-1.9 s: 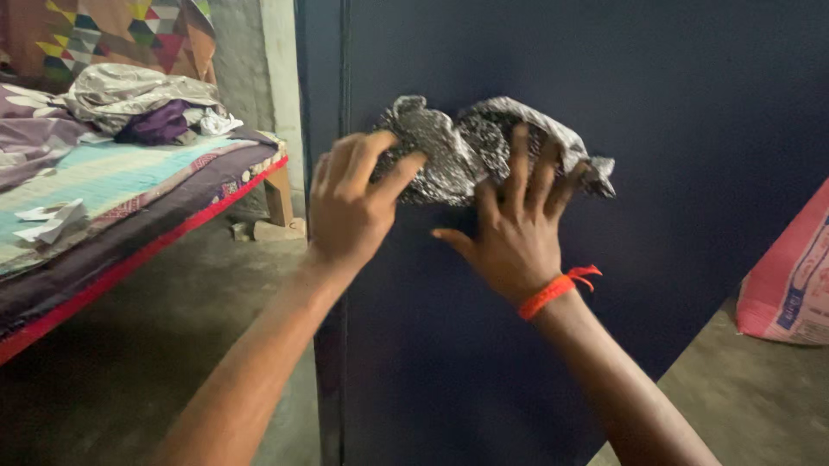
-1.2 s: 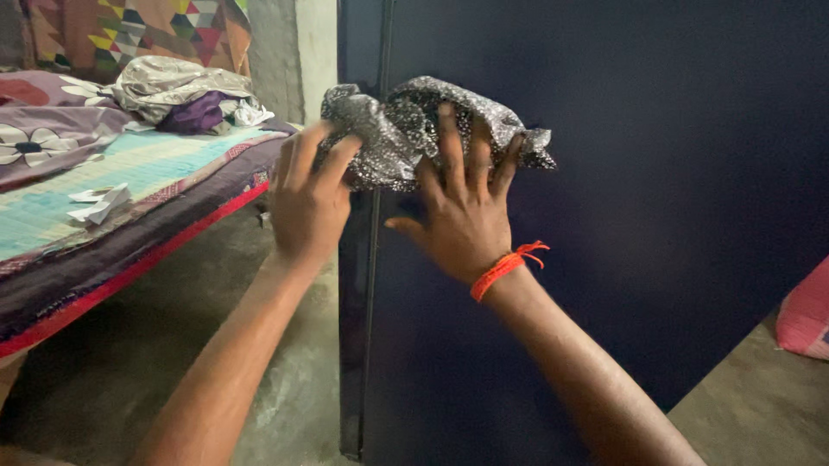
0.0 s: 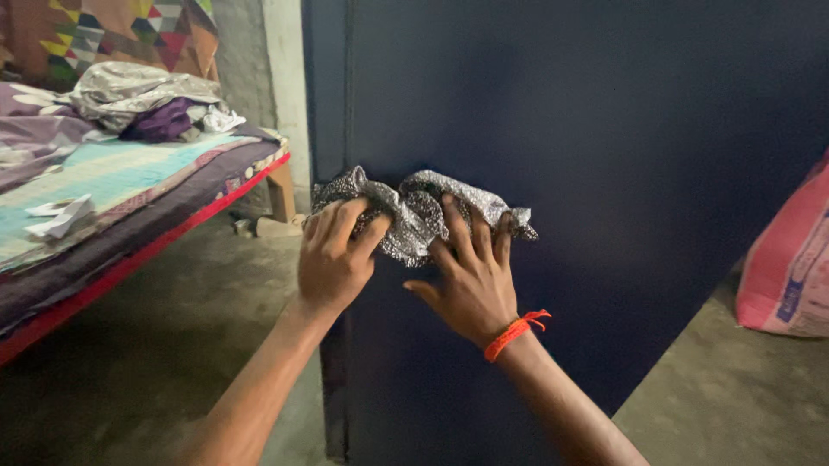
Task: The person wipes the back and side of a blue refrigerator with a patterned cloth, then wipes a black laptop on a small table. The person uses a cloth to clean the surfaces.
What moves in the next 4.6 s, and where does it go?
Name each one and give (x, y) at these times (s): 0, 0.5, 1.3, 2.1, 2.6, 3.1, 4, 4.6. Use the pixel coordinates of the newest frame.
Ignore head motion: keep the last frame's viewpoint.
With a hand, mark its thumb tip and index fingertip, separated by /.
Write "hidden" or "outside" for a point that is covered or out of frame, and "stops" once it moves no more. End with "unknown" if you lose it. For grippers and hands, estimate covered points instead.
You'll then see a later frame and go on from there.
black and white speckled cloth: (417, 215) (474, 207) (553, 202) (604, 267) (572, 272) (550, 275) (477, 260) (443, 235)
left hand: (366, 232)/(384, 213) (457, 244)/(470, 198) (533, 245)/(560, 197) (592, 294)/(634, 266) (546, 290)/(591, 264) (513, 290)/(558, 266) (438, 268)/(477, 246) (402, 245)/(435, 216)
right hand: (406, 286)/(432, 242) (464, 279)/(497, 234) (536, 270)/(581, 226) (573, 327)/(627, 288) (550, 325)/(594, 287) (535, 328)/(572, 302) (465, 312)/(500, 281) (438, 300)/(467, 265)

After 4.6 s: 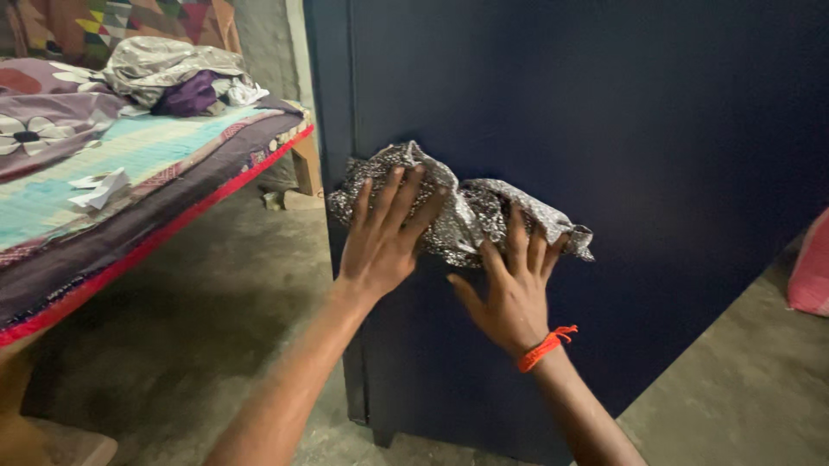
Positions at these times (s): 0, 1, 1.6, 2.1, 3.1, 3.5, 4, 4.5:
black and white speckled cloth: (453, 210) (399, 263) (423, 258) (509, 196) (598, 157) (604, 217) (606, 303) (563, 329)
left hand: (410, 222)/(444, 190) (371, 289)/(364, 254) (415, 278)/(415, 245) (495, 229)/(509, 185) (593, 203)/(623, 160) (596, 260)/(635, 225) (599, 344)/(635, 311) (549, 374)/(585, 340)
right hand: (452, 279)/(482, 240) (409, 325)/(417, 290) (435, 320)/(449, 282) (507, 266)/(537, 234) (564, 243)/(615, 199) (566, 298)/(616, 258) (568, 374)/(619, 336) (532, 399)/(574, 360)

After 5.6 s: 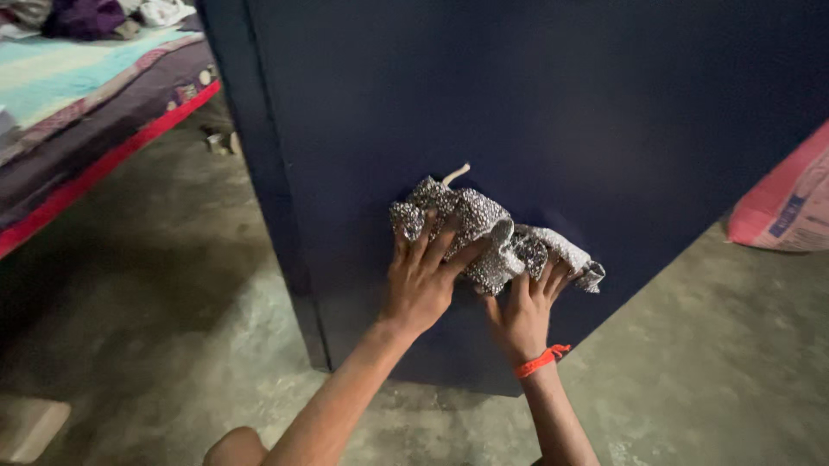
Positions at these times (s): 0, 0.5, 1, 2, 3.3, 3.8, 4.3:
black and white speckled cloth: (492, 239) (475, 224) (371, 236) (343, 255) (406, 245) (450, 244) (464, 265)
left hand: (452, 260)/(485, 239) (430, 250)/(461, 223) (333, 266)/(346, 231) (328, 284)/(321, 248) (385, 278)/(392, 239) (437, 275)/(446, 241) (446, 294)/(460, 265)
right hand: (484, 292)/(517, 266) (459, 280)/(501, 258) (357, 298)/(394, 262) (351, 302)/(357, 269) (424, 292)/(440, 269) (458, 294)/(481, 252) (462, 309)/(482, 273)

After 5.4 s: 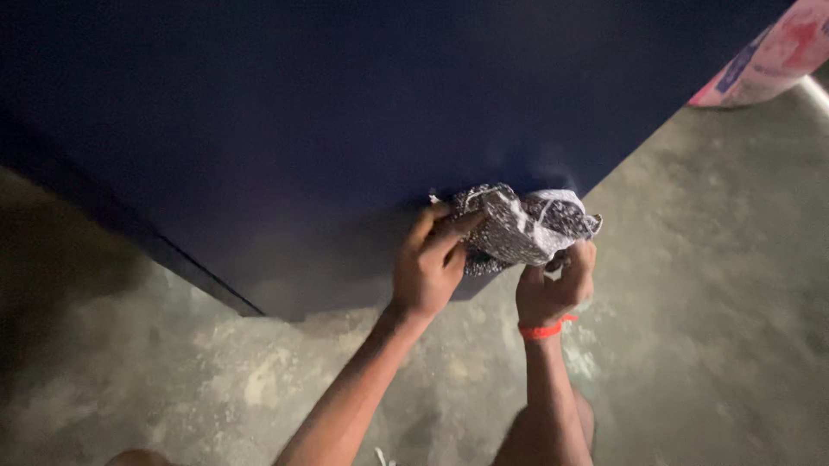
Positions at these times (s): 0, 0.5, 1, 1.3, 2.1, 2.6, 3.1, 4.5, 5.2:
black and white speckled cloth: (521, 225) (463, 245) (437, 261) (424, 270) (442, 270) (508, 243) (535, 181) (407, 302) (462, 296)
left hand: (457, 241)/(474, 213) (430, 258)/(427, 232) (416, 262)/(402, 253) (410, 272)/(395, 263) (416, 277)/(400, 274) (463, 246)/(451, 243) (498, 217)/(479, 168) (391, 309)/(378, 299) (440, 299)/(428, 300)
right hand: (539, 243)/(564, 242) (491, 249)/(497, 244) (459, 269)/(460, 259) (446, 272)/(443, 261) (470, 272)/(467, 256) (530, 256)/(565, 230) (533, 215)/(549, 182) (419, 308)/(425, 293) (481, 299)/(483, 297)

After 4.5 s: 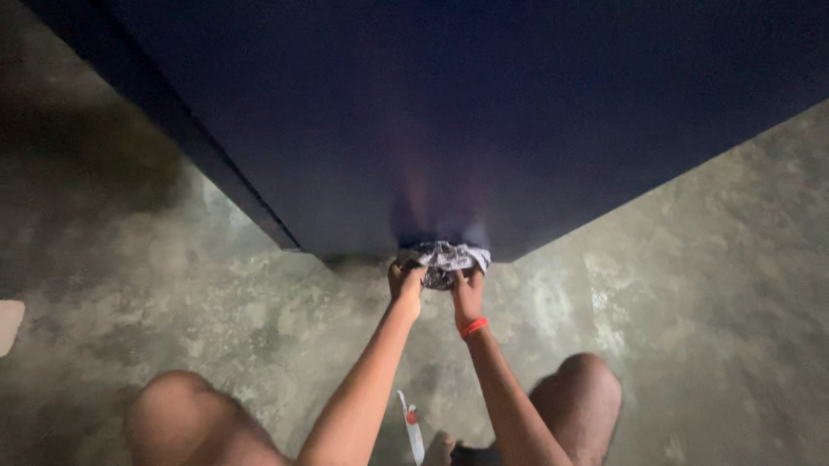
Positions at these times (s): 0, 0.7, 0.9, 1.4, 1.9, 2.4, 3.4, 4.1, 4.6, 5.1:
black and white speckled cloth: (443, 261) (502, 263) (525, 255) (599, 234) (716, 129) (766, 68) (558, 204) (464, 254) (433, 260) (405, 261)
left hand: (426, 265)/(414, 254) (480, 262)/(467, 261) (499, 254)/(483, 256) (562, 230)/(534, 217) (632, 130)/(597, 96) (681, 108)/(768, 62) (508, 235)/(537, 195) (412, 250)/(419, 241) (397, 259)/(384, 250) (388, 264)/(362, 252)
right hand: (454, 269)/(463, 255) (520, 269)/(522, 267) (547, 261)/(554, 256) (614, 257)/(614, 268) (683, 168)/(745, 146) (650, 114)/(757, 40) (507, 227)/(562, 186) (438, 270)/(460, 246) (437, 276)/(456, 259) (420, 272)/(439, 264)

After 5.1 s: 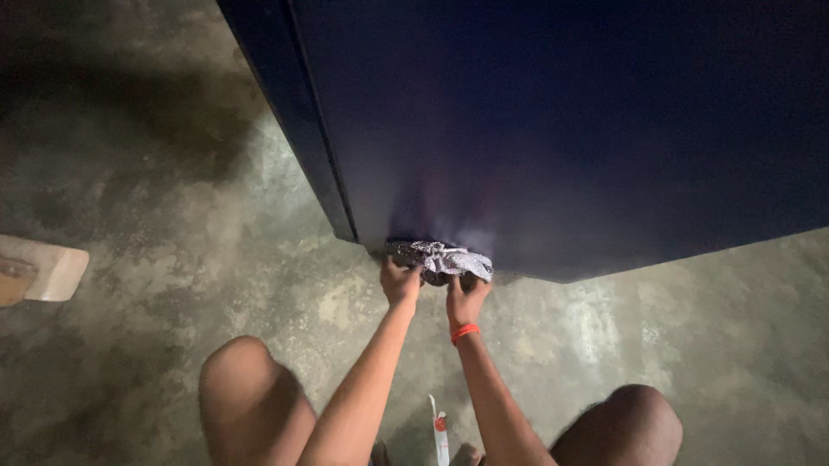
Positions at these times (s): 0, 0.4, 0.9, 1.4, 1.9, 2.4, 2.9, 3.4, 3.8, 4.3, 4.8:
black and white speckled cloth: (438, 260) (448, 259) (438, 252) (439, 260) (443, 275) (484, 244) (661, 169) outside outside (774, 113) (621, 223)
left hand: (421, 263)/(396, 251) (428, 258)/(419, 253) (413, 253)/(406, 244) (418, 259)/(406, 243) (415, 267)/(403, 247) (444, 242)/(423, 199) (553, 209)/(526, 104) (748, 1)/outside unknown
right hand: (453, 271)/(472, 263) (465, 269)/(469, 260) (445, 267)/(451, 259) (453, 271)/(455, 266) (467, 293)/(463, 278) (490, 297)/(509, 261) (641, 251)/(780, 189) outside (823, 83)/outside (669, 166)/(787, 85) (582, 246)/(645, 207)

